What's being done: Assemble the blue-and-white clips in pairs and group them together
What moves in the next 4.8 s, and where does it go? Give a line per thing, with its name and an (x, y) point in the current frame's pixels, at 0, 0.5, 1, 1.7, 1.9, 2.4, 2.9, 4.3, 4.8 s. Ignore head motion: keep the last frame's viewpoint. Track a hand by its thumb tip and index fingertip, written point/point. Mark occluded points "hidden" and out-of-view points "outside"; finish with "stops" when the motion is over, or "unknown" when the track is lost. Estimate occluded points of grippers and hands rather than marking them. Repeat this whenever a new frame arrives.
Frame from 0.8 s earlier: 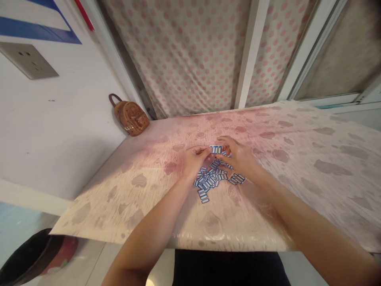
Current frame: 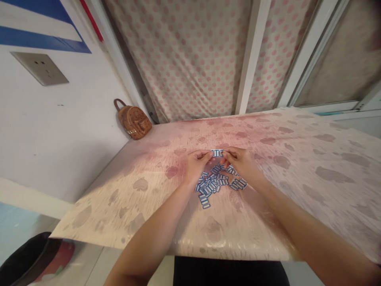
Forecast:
stack of blue-and-white clips: (217, 153) (217, 154) (209, 149) (207, 150) (207, 150) (207, 150) (206, 150) (220, 155) (218, 154)
left hand: (214, 152)/(214, 153) (214, 153)/(214, 154) (205, 148)/(205, 150) (205, 148)/(204, 150) (204, 149)/(204, 150) (204, 149)/(204, 150) (203, 149)/(204, 150) (219, 156)/(219, 157) (215, 153)/(215, 154)
right hand: (223, 154)/(221, 159) (222, 154)/(222, 161) (216, 171)/(219, 167) (226, 182)/(227, 179) (226, 181)/(226, 178) (226, 179)/(224, 177) (224, 172)/(225, 172) (224, 157)/(228, 162) (221, 159)/(219, 148)

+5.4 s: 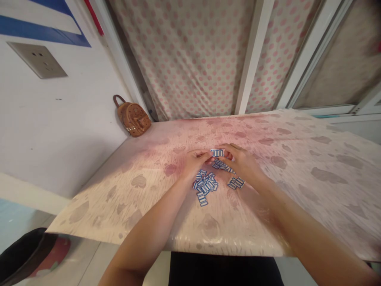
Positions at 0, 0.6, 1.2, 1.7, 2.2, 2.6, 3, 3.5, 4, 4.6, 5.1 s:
stack of blue-and-white clips: (218, 153) (217, 153) (217, 154) (208, 149) (212, 151) (215, 151) (218, 150) (217, 151) (216, 151) (217, 152) (219, 153)
left hand: (214, 152)/(214, 153) (215, 151)/(214, 152) (214, 153)/(214, 154) (204, 148)/(205, 150) (207, 150)/(209, 151) (212, 151)/(213, 152) (213, 151)/(214, 152) (212, 151)/(213, 151) (213, 151)/(214, 151) (214, 152)/(216, 152) (215, 152)/(217, 154)
right hand: (221, 157)/(216, 150) (222, 153)/(220, 155) (221, 154)/(222, 159) (230, 165)/(233, 160) (227, 151)/(225, 153) (220, 152)/(226, 154) (220, 152)/(224, 156) (220, 157)/(218, 143) (221, 153)/(218, 152) (219, 152)/(220, 159) (222, 148)/(220, 155)

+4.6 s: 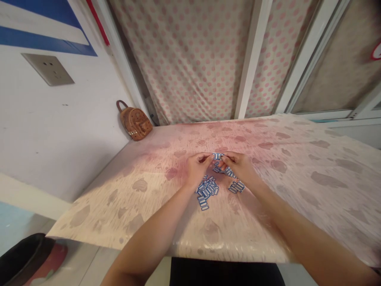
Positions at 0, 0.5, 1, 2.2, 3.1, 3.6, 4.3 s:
stack of blue-and-white clips: (218, 156) (220, 157) (220, 155) (210, 153) stops
left hand: (215, 156)/(216, 156) (216, 156)/(218, 158) (220, 161)/(219, 150) (207, 152)/(207, 155) stops
right hand: (220, 156)/(220, 163) (222, 152)/(221, 159) (223, 155)/(223, 161) (233, 169)/(234, 168) (227, 169)/(223, 172) (219, 174)/(213, 174) (221, 170)/(215, 167)

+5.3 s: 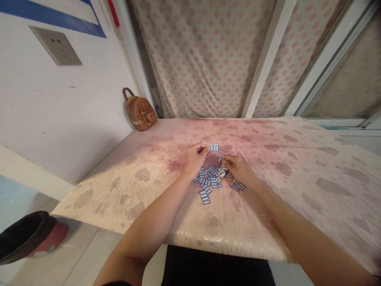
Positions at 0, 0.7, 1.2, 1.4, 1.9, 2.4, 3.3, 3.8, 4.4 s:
stack of blue-and-white clips: (214, 148) (213, 148) (216, 151) (221, 154) (221, 155) (223, 154) (215, 147) (214, 148) (219, 152)
left hand: (210, 147)/(211, 150) (209, 148)/(210, 150) (213, 150)/(214, 152) (218, 153)/(219, 155) (222, 155)/(221, 157) (220, 152)/(219, 154) (210, 147)/(211, 149) (209, 148)/(210, 150) (215, 152)/(216, 153)
right hand: (223, 161)/(220, 165) (225, 157)/(224, 158) (228, 154)/(225, 156) (227, 155)/(227, 160) (227, 155)/(230, 161) (223, 158)/(221, 148) (213, 174)/(213, 167) (215, 169)/(214, 170) (229, 153)/(229, 155)

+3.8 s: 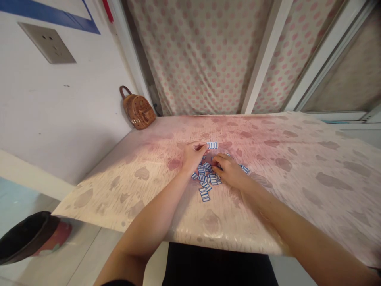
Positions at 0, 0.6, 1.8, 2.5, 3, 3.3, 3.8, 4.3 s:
stack of blue-and-white clips: (213, 145) (218, 149) (220, 148) (213, 145) (222, 149) stops
left hand: (208, 145)/(210, 147) (215, 149)/(215, 151) (215, 148)/(215, 150) (209, 145)/(210, 147) (218, 150)/(218, 152) (220, 151)/(220, 153) (218, 150)/(218, 151) (218, 149)/(216, 150)
right hand: (214, 166)/(213, 167) (228, 150)/(229, 152) (228, 151)/(228, 157) (220, 160)/(218, 163) (226, 153)/(228, 157) (225, 153)/(228, 158) (223, 155)/(224, 145) (224, 153)/(222, 147)

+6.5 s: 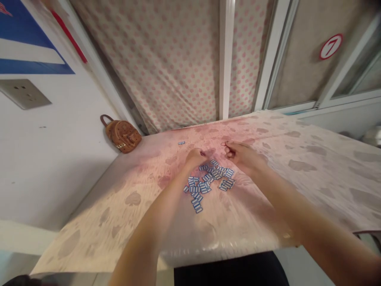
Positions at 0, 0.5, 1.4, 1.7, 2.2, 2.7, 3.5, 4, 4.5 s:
stack of blue-and-white clips: hidden (212, 155) (197, 157) (199, 159) (204, 161) (206, 161) (206, 160) (200, 159) (199, 158)
left hand: (210, 160)/(207, 159) (210, 159)/(211, 158) (195, 159)/(194, 161) (195, 161)/(197, 162) (201, 163)/(203, 163) (206, 162)/(206, 164) (204, 161)/(204, 162) (196, 159)/(197, 160) (195, 159)/(196, 160)
right hand: (226, 143)/(225, 146) (217, 155)/(214, 152) (210, 177)/(206, 173) (212, 176)/(209, 176) (212, 161)/(213, 165) (212, 162)/(213, 164) (210, 161)/(211, 161) (211, 180)/(211, 177) (210, 177)/(208, 174)

